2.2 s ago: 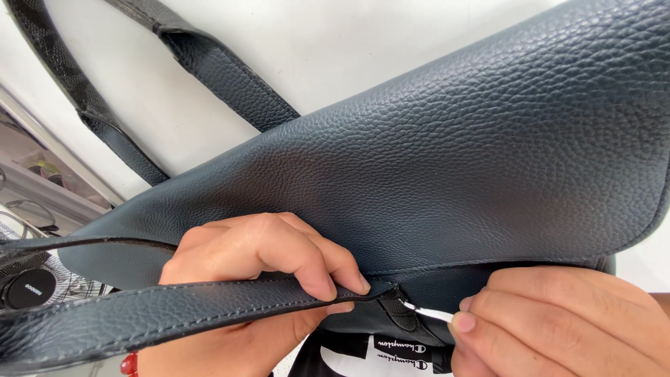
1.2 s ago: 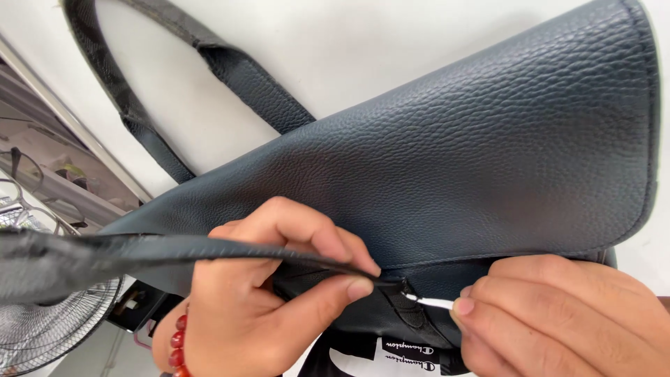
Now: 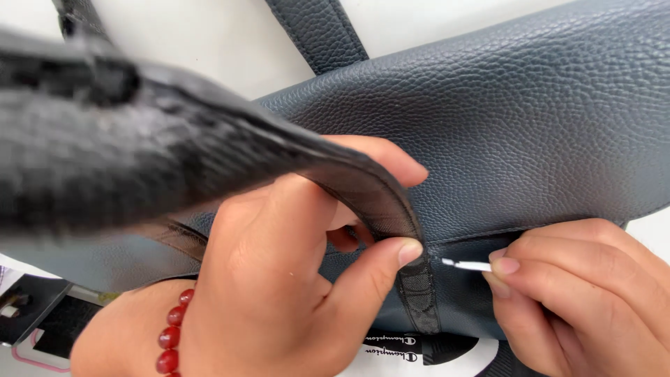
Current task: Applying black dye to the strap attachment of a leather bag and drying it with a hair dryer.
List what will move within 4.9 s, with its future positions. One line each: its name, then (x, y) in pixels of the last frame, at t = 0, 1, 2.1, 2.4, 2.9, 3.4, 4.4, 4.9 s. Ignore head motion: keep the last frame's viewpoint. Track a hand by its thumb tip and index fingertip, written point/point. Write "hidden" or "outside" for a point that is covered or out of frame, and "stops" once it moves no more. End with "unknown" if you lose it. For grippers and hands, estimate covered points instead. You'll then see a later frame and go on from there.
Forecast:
dark blue leather bag: (387, 209) (352, 225) (378, 205) (375, 206) (368, 206) (377, 207) (376, 213) (372, 213)
white plastic dye applicator pick: (484, 267) (515, 308) (501, 170) (447, 155) (435, 151) (441, 152) (506, 176) (503, 176)
left hand: (411, 237)/(396, 177) (368, 296)/(339, 273) (405, 230)/(388, 136) (405, 236)/(389, 132) (402, 232)/(380, 132) (412, 235)/(398, 134) (412, 236)/(398, 132) (408, 237)/(391, 135)
right hand: (493, 267)/(515, 258) (561, 295)/(542, 287) (509, 186)/(476, 174) (420, 101)/(405, 93) (408, 126)/(394, 119) (405, 137)/(394, 128) (507, 201)/(485, 181) (507, 208)/(487, 186)

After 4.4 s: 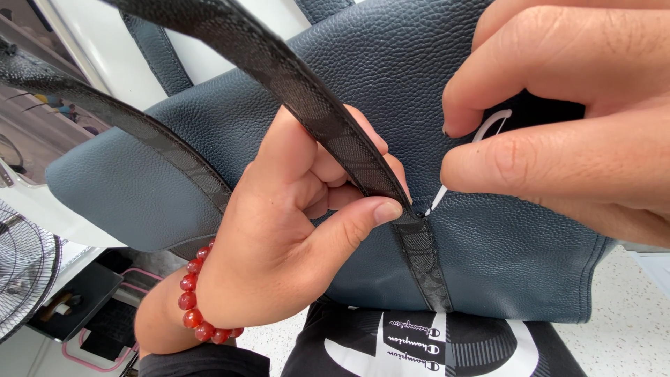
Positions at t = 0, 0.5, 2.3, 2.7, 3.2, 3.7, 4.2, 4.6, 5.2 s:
dark blue leather bag: (351, 188) (351, 188) (331, 185) (308, 221) (301, 230) (286, 233) (288, 229) stops
left hand: (384, 210)/(365, 123) (382, 211)/(360, 126) (348, 177)/(233, 68) (351, 217)/(257, 118) (330, 217)/(265, 123) (325, 223)/(264, 118) (320, 206)/(259, 103) (324, 211)/(263, 107) (325, 209)/(263, 105)

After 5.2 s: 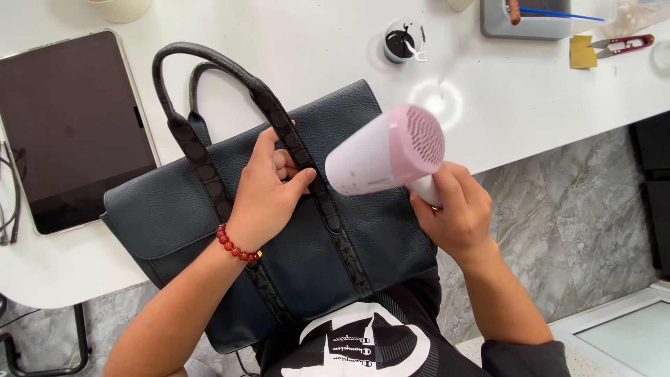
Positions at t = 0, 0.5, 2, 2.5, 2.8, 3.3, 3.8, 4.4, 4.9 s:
dark blue leather bag: (274, 215) (267, 219) (288, 234) stops
pink and white hair dryer: (387, 154) (613, 116) (553, 73) (384, 150) (388, 147) (436, 177) (412, 179) (437, 179) (398, 214)
left hand: (311, 171)/(293, 127) (312, 174)/(291, 128) (391, 20)/outside (299, 224)/(285, 206) (292, 253)/(281, 235) (262, 274)/(254, 268) (171, 263)/(177, 278) (125, 268)/(133, 281) (128, 254)/(124, 282)
right hand: (415, 183)/(434, 160) (536, 191)/(514, 151) (488, 147)/(533, 108) (414, 158)/(432, 135) (413, 156)/(430, 145) (448, 166)/(475, 169) (432, 174)/(454, 150) (431, 167)/(452, 151) (422, 190)/(438, 176)

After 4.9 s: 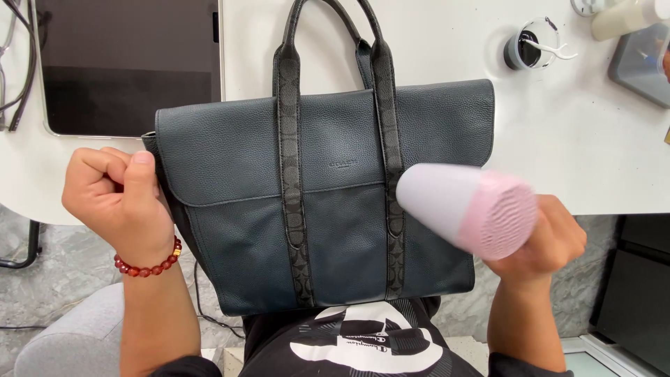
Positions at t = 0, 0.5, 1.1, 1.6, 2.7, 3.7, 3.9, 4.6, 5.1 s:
pink and white hair dryer: (468, 209) (485, 213) (510, 192) (514, 193) (469, 235) (489, 214) (509, 187) (482, 197) (467, 221)
left hand: (140, 150)/(128, 182) (147, 148)/(129, 173) (156, 155)/(138, 169) (156, 155)/(140, 168) (152, 155)/(136, 166) (151, 161)/(130, 166) (172, 172)/(130, 147) (204, 165)/(158, 132) (246, 168)/(214, 131)
right hand: (491, 193)/(514, 185) (506, 187)/(528, 174) (498, 196)/(523, 183) (498, 194)/(529, 185) (505, 212)/(517, 204) (500, 205)/(516, 192) (499, 196)/(521, 179) (495, 197)/(516, 187) (499, 199)/(514, 195)

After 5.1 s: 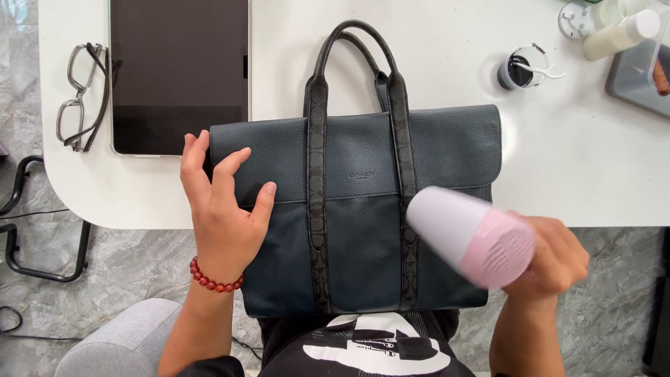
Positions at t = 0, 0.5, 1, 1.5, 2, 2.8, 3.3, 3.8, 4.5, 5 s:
dark blue leather bag: (359, 207) (359, 207) (364, 209) (370, 208) (373, 207) (371, 209) (372, 207) (374, 205) (374, 202) (369, 201)
pink and white hair dryer: (472, 237) (494, 232) (500, 255) (519, 262) (534, 261) (526, 241) (528, 245) (518, 240) (539, 253) (525, 243)
left hand: (270, 184)/(245, 152) (323, 165)/(300, 121) (319, 142)/(311, 130) (319, 153)/(315, 139) (323, 158)/(321, 144) (322, 158)/(321, 145) (316, 151)/(316, 140) (314, 153)/(318, 144) (318, 158)/(320, 149) (321, 153)/(318, 142)
right hand: (502, 215)/(516, 212) (513, 217)/(530, 217) (530, 229)/(537, 226) (541, 238)/(564, 211) (601, 240)/(615, 226) (543, 226)/(556, 221) (540, 233)/(550, 222) (499, 247)/(530, 211) (524, 244)/(551, 219) (516, 232)/(529, 221)

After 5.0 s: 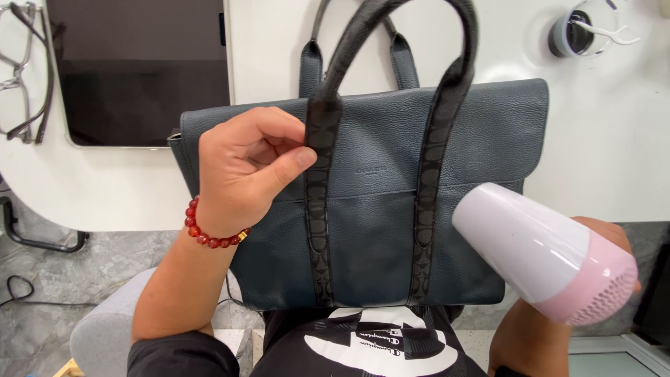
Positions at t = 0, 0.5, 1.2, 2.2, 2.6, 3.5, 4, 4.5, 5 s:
dark blue leather bag: (370, 199) (373, 198) (367, 202) (364, 205) (361, 209) (352, 219) (356, 215) (357, 215) (352, 218)
pink and white hair dryer: (546, 254) (520, 263) (517, 265) (505, 255) (510, 264) (518, 272) (531, 276) (530, 267) (536, 256)
left hand: (309, 156)/(304, 143) (305, 142)/(301, 128) (306, 145)/(302, 132) (304, 141)/(300, 113) (296, 141)/(293, 115) (290, 149)/(283, 130) (291, 156)/(282, 138) (291, 156)/(285, 136) (295, 160)/(286, 125)
right hand: (537, 241)/(554, 229) (530, 237)/(554, 224) (529, 236)/(553, 223) (527, 228)/(545, 225) (533, 228)/(549, 225) (529, 250)/(551, 232) (532, 259)/(560, 237) (530, 256)/(552, 232) (534, 247)/(559, 228)

